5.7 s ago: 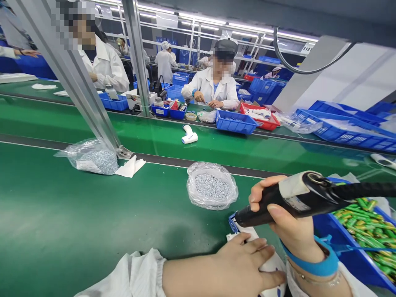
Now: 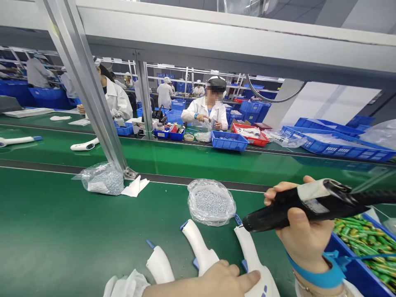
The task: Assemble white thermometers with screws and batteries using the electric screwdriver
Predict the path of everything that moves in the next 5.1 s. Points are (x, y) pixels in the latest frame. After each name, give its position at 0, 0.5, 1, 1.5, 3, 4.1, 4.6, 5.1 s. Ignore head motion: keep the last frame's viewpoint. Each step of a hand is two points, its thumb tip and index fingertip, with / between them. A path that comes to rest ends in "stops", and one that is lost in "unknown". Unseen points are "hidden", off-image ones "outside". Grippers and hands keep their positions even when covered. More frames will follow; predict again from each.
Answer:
black electric screwdriver: (297, 206) (279, 203) (267, 201) (269, 198) (321, 248) stops
white thermometer with blue cap: (254, 264) (256, 267) (258, 272) (259, 272) (245, 231) (232, 227) (238, 233) (233, 229)
green and gold batteries: hidden hidden hidden hidden hidden (245, 189) (245, 213) (242, 207)
left hand: outside/(263, 296) outside outside outside (263, 220)/(253, 213) (224, 196)/(230, 197) (236, 207)/(237, 204) (221, 195)/(229, 203)
right hand: (293, 205)/(308, 180) (266, 202)/(277, 179) (254, 203)/(266, 181) (254, 203)/(257, 184) unknown

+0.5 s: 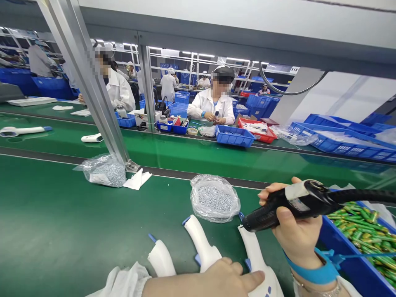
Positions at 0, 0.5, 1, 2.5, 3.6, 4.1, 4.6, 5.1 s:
black electric screwdriver: (294, 205) (280, 202) (282, 199) (344, 258) (344, 258) (344, 258) (344, 258) hidden
white thermometer with blue cap: (257, 264) (261, 270) (262, 270) (254, 234) (240, 228) (247, 235) (241, 230) (240, 230)
green and gold batteries: hidden hidden hidden hidden (255, 188) (255, 215) (251, 207) hidden
left hand: outside outside outside (277, 224)/(262, 213) (232, 195)/(237, 195) (246, 208)/(245, 204) (228, 193)/(236, 201) (228, 190)/(237, 199)
right hand: (278, 203)/(292, 178) (265, 203)/(279, 180) (263, 202)/(268, 182) unknown

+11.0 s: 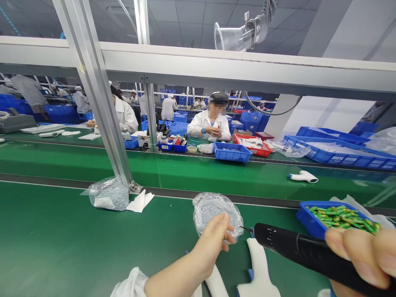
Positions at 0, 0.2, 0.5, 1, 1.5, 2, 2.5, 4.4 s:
black electric screwdriver: hidden hidden (290, 211) (276, 212) (300, 228) hidden hidden (311, 281)
white thermometer with blue cap: (259, 272) (261, 273) (262, 277) (266, 285) (263, 291) (263, 291) (263, 291) (269, 288)
left hand: (234, 218)/(235, 224) (265, 278)/(256, 266) outside outside (249, 272)/(242, 258) (246, 260)/(249, 262) (256, 275)/(248, 254) outside

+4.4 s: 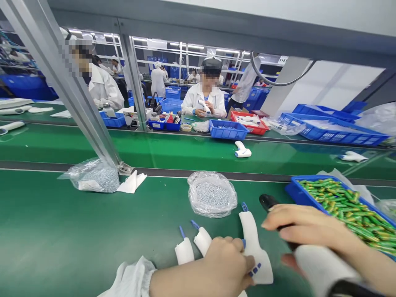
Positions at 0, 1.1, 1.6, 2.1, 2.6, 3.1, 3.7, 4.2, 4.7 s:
black electric screwdriver: (303, 252) (324, 241) stops
white thermometer with blue cap: (254, 250) (281, 258) (260, 249) (266, 254) (269, 255) (273, 255) (276, 256) (281, 264) (284, 256)
green and gold batteries: hidden hidden (276, 209) (261, 210) (261, 215) (268, 209) (253, 217) hidden hidden
left hand: (254, 288)/(247, 268) (267, 242)/(272, 236) (254, 205)/(250, 218) (248, 199)/(252, 213) (247, 199)/(251, 213) (246, 196)/(250, 211) (248, 197)/(251, 211) (274, 243)/(258, 219) (267, 242)/(260, 214)

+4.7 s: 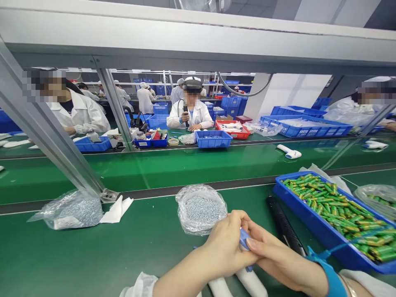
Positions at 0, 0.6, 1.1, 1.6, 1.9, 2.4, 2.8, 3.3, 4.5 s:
white thermometer with blue cap: (249, 276) (257, 149) stops
white thermometer with blue cap: (220, 288) (207, 262) (242, 269) (245, 262) (241, 263) (240, 265) (245, 271) (246, 273) (250, 267)
green and gold batteries: hidden hidden hidden hidden (298, 186) (268, 209) (256, 224) (254, 223) hidden
left hand: (259, 253)/(249, 224) (193, 262)/(213, 249) (236, 242)/(245, 250) (243, 223)/(247, 226) (241, 220)/(245, 224) (242, 217)/(247, 219) (246, 220)/(246, 229) (245, 220)/(248, 224) (248, 246)/(255, 232)
right hand: (247, 237)/(229, 223) (247, 171)/(246, 170) (299, 177)/(302, 177) (292, 184)/(296, 188) (288, 186)/(290, 186) (269, 203)/(264, 201) (248, 221)/(247, 226) (243, 226)/(244, 218) (245, 224)/(230, 222)

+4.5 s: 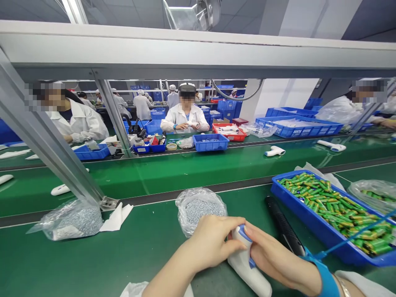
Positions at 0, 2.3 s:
white thermometer with blue cap: (246, 264) (243, 162)
white thermometer with blue cap: (187, 291) (221, 246)
left hand: (246, 246)/(252, 232) (224, 241)/(221, 231)
right hand: (242, 224)/(228, 223) (300, 179)/(303, 180)

